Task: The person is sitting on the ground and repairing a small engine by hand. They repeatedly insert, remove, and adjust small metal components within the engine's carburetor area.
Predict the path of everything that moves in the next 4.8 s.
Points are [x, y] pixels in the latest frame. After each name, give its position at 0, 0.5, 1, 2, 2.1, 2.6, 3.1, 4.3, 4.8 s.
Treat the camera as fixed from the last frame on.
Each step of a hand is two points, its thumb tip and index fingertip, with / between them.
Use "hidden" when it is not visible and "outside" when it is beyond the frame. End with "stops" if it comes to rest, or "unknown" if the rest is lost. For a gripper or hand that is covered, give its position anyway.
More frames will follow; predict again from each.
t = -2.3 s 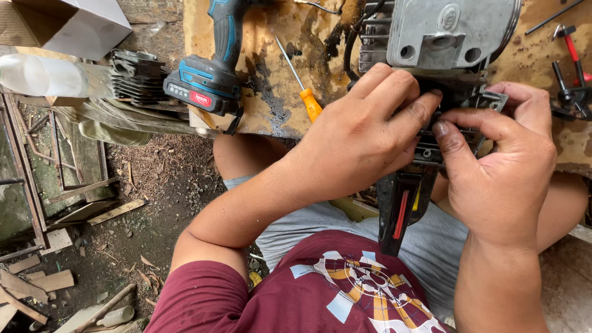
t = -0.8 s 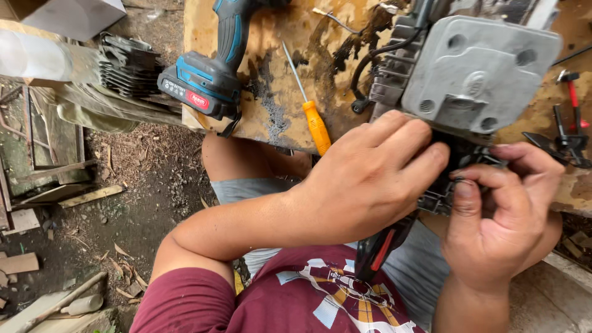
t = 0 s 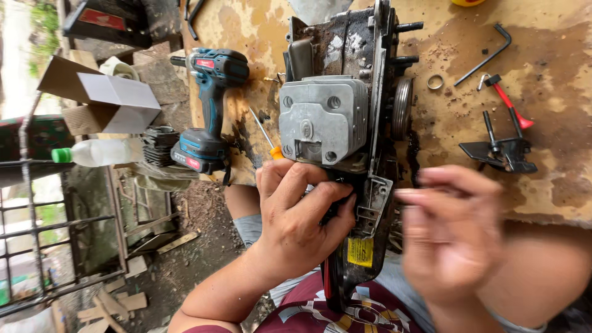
small silver carburetor: hidden [337, 182] [335, 183] hidden hidden [297, 222] [300, 219] [305, 213] [305, 208]
chainsaw engine body with grey cylinder: [333, 157] [333, 157] [333, 157] [344, 152] [343, 147] [346, 146] [345, 140] [339, 157] [340, 160]
left hand: [349, 201]/[346, 191] [356, 203]/[356, 191] [345, 192]/[341, 188] [324, 221]/[312, 216] [324, 226]/[312, 218] [297, 235]/[282, 205] [294, 230]/[293, 207] [305, 242]/[294, 212] [296, 231]/[294, 206]
right hand: [415, 198]/[415, 191] [494, 207]/[501, 199] [480, 218]/[488, 208] [345, 213]/[346, 205] [344, 215]/[348, 207] [351, 211]/[354, 204] [351, 209]/[352, 201] [351, 211]/[353, 193] [356, 215]/[357, 195]

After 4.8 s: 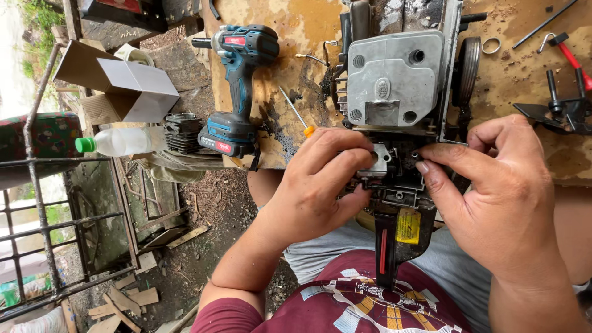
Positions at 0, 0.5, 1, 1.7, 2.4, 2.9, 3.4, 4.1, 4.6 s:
chainsaw engine body with grey cylinder: [393, 120] [394, 124] [393, 124] [395, 124] [395, 127] [394, 126] [396, 128] [400, 130] [400, 132]
left hand: [362, 190]/[370, 159] [373, 193]/[371, 169] [376, 192]/[372, 162] [376, 185]/[368, 155] [376, 182]/[369, 151] [377, 180]/[369, 149] [381, 182]/[373, 151] [385, 187]/[378, 155] [384, 188]/[379, 156]
right hand: [423, 171]/[428, 149] [422, 178]/[413, 158] [418, 177]/[412, 161] [421, 180]/[419, 158] [418, 182]/[417, 163] [411, 178]/[411, 162] [412, 185]/[411, 166] [418, 185]/[424, 161] [422, 189]/[428, 162]

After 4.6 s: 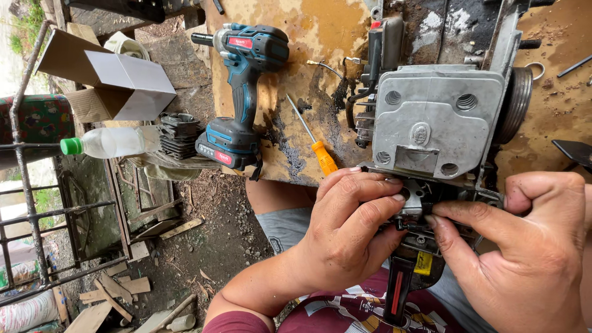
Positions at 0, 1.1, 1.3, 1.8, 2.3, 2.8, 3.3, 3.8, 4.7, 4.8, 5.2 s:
small silver carburetor: [409, 202] [406, 207] [404, 209] [409, 203] [405, 209] [399, 207] [400, 207] [401, 208] [413, 214] stops
left hand: [400, 229]/[401, 202] [392, 233]/[395, 210] [391, 234]/[393, 211] [392, 230]/[399, 207] [390, 235]/[395, 216] [386, 230]/[389, 216] [385, 231]/[395, 217] [387, 233]/[392, 220] [397, 230]/[408, 209] [399, 229]/[410, 208] [402, 227]/[404, 202]
right hand: [440, 227]/[450, 203] [434, 229]/[441, 208] [433, 226]/[441, 206] [435, 223]/[442, 206] [435, 233]/[438, 207] [428, 224]/[433, 210] [428, 225]/[433, 209] [433, 228]/[434, 209] [543, 166]/[541, 148] [547, 158]/[541, 142] [534, 170]/[532, 153]

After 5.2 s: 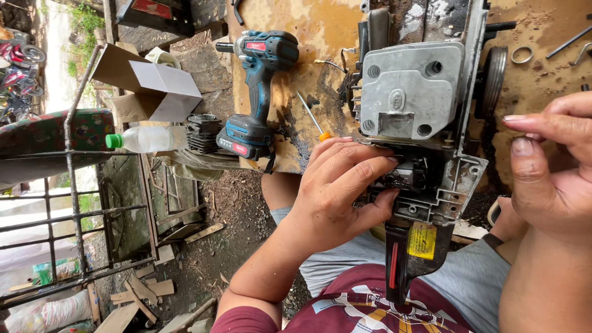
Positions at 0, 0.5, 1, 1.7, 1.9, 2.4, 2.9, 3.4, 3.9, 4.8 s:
left hand: [393, 192]/[390, 162] [391, 196]/[390, 165] [386, 197]/[383, 167] [386, 194]/[392, 159] [391, 193]/[398, 159] [393, 197]/[402, 159] [393, 197]/[404, 159] [391, 196]/[397, 159] [391, 190]/[390, 170] [393, 194]/[392, 166]
right hand: [524, 145]/[521, 129] [440, 199]/[454, 179] [432, 196]/[433, 178] [431, 193]/[434, 177] [430, 189]/[432, 172] [433, 194]/[437, 171] [439, 192]/[439, 170] [437, 186]/[437, 170] [431, 191]/[435, 174] [431, 185]/[437, 164]

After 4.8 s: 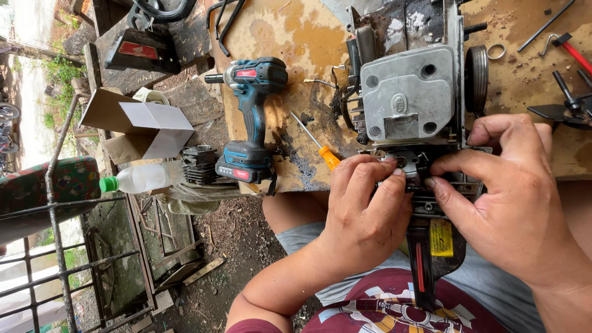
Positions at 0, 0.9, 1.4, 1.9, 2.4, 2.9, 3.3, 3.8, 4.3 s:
small silver carburetor: [408, 170] [407, 176] [406, 173] [406, 169] [406, 167] [412, 170] [420, 171] [415, 172] [408, 180]
left hand: [404, 199]/[401, 172] [405, 194]/[400, 176] [404, 193]/[400, 174] [407, 195]/[405, 174] [405, 196]/[404, 174] [407, 196]/[406, 175] [410, 192]/[411, 172] [409, 195]/[401, 167] [399, 203]/[388, 171]
right hand: [436, 186]/[439, 166] [441, 190]/[441, 168] [439, 188]/[443, 168] [439, 191]/[443, 168] [434, 185]/[444, 166] [503, 169]/[497, 163] [529, 156]/[522, 140] [493, 153]/[490, 134] [473, 194]/[475, 159]

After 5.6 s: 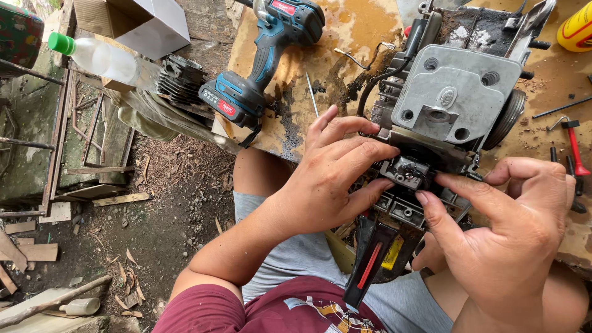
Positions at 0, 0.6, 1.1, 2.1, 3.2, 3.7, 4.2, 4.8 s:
chainsaw engine body with grey cylinder: [435, 130] [436, 130] [436, 134] [424, 157] [434, 138] [437, 127] [444, 130] [428, 137]
left hand: [383, 184]/[395, 154] [390, 180]/[393, 145] [393, 178]/[398, 143] [390, 184]/[392, 157] [395, 208]/[404, 153] [388, 200]/[407, 152] [384, 193]/[412, 150] [383, 187]/[399, 149]
right hand: [423, 200]/[448, 178] [428, 199]/[449, 177] [444, 201]/[455, 182] [467, 212]/[450, 189] [438, 207]/[446, 184] [438, 193]/[449, 177] [437, 201]/[444, 178] [441, 201]/[443, 187]

